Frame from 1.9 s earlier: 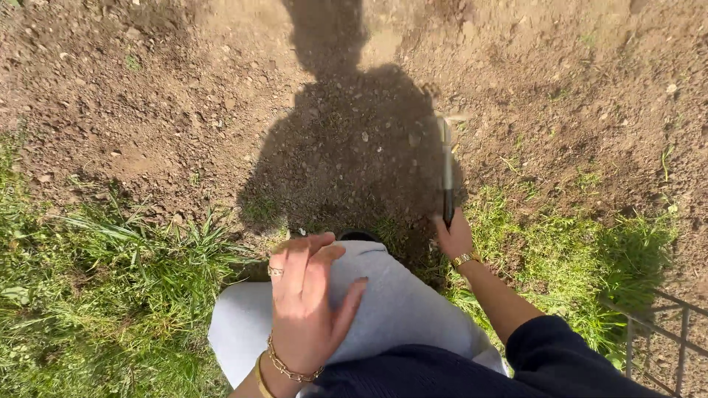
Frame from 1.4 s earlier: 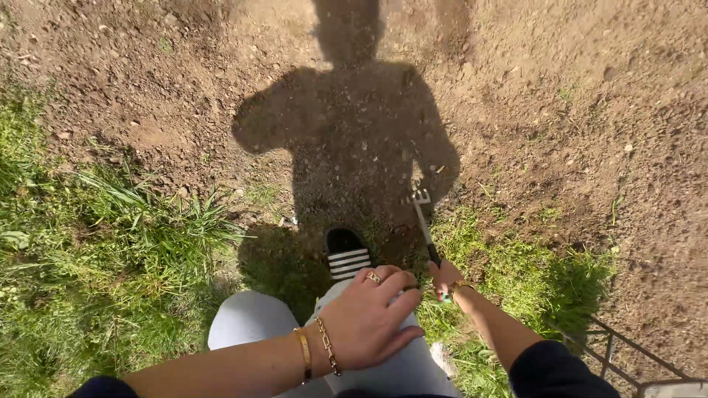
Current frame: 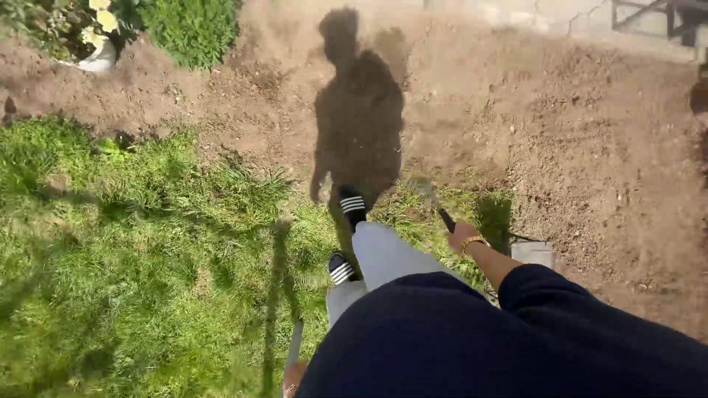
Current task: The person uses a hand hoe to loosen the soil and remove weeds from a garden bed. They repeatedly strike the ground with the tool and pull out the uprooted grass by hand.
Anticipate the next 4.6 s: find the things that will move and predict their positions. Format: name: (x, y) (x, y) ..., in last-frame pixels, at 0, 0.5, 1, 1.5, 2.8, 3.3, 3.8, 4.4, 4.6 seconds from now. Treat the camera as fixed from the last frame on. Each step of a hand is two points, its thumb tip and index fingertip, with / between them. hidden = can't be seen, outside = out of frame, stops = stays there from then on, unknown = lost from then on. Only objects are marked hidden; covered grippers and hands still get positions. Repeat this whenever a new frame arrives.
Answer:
hand hoe with rake tines and black grip: (439, 209) (500, 354) (528, 259) (512, 178) (499, 146) (496, 137) (481, 124) (474, 118) (448, 113)
left hand: (288, 373)/(275, 386) (257, 290)/(258, 292) (380, 250)/(373, 249) (461, 220)/(463, 199) (465, 161)/(457, 152) (458, 158)/(450, 150) (452, 152)/(443, 144) (445, 147)/(436, 140) (433, 147)/(430, 138)
right hand: (449, 252)/(459, 244) (496, 377)/(505, 368) (528, 285)/(523, 291) (503, 190)/(499, 196) (493, 151)/(493, 155) (492, 139)/(496, 142) (477, 128)/(481, 132) (471, 117)/(472, 120) (439, 125)/(441, 128)

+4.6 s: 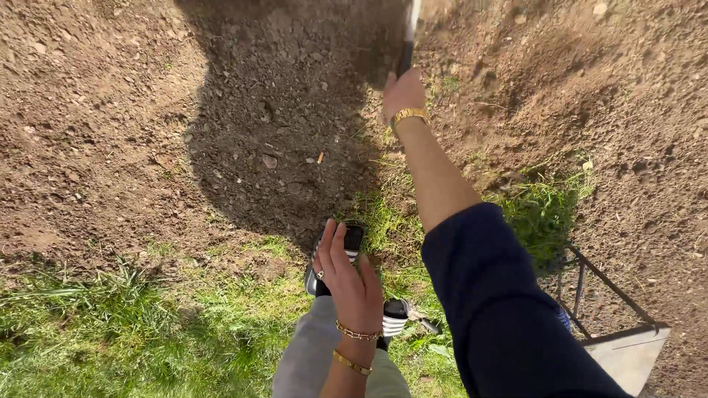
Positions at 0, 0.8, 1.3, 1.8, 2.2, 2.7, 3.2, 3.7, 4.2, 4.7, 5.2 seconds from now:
hand hoe with rake tines and black grip: (410, 28) (339, 8) (313, 35) (366, 47) (415, 100) (422, 107) (469, 122) (503, 156) (505, 192) (482, 210) (528, 140)
left hand: (358, 257)/(344, 226) (324, 245)/(304, 217) (313, 248)/(295, 220) (324, 265)/(306, 235) (343, 272)/(323, 245) (369, 282)/(356, 255) (386, 290)/(377, 261) (399, 297)/(396, 267) (404, 289)/(401, 258) (408, 286)/(406, 256) (425, 290)/(422, 260)
right hand: (392, 76)/(399, 82) (354, 62)/(367, 72) (325, 79)/(342, 89) (362, 109)/(370, 111) (407, 154)/(418, 154) (421, 163)/(436, 159) (450, 167)/(460, 168) (475, 199)/(487, 199) (475, 235)/(482, 235) (473, 263)/(470, 257) (514, 177)/(502, 171)

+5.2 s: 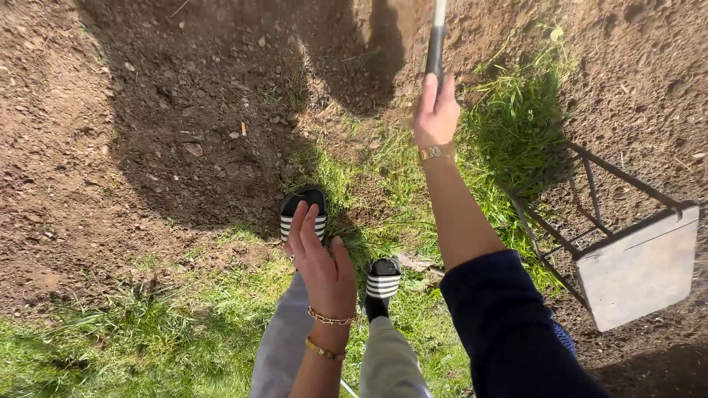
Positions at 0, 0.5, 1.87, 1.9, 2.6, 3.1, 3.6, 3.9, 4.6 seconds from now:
hand hoe with rake tines and black grip: (438, 24) (453, 98) (416, 136) (400, 144) (358, 144) (380, 43) (369, 39) (268, 61) outside
left hand: (332, 240)/(317, 208) (337, 234)/(323, 201) (327, 232)/(312, 199) (326, 232)/(312, 199) (308, 231)/(290, 198) (295, 232)/(276, 199) (273, 227)/(254, 196) (252, 226)/(232, 195) (210, 225)/(189, 199)
right hand: (433, 78)/(428, 77) (443, 148)/(441, 157) (407, 187)/(405, 192) (398, 191)/(399, 197) (373, 196)/(384, 194) (383, 100)/(393, 108) (368, 99)/(374, 108) (287, 115)/(307, 121) outside

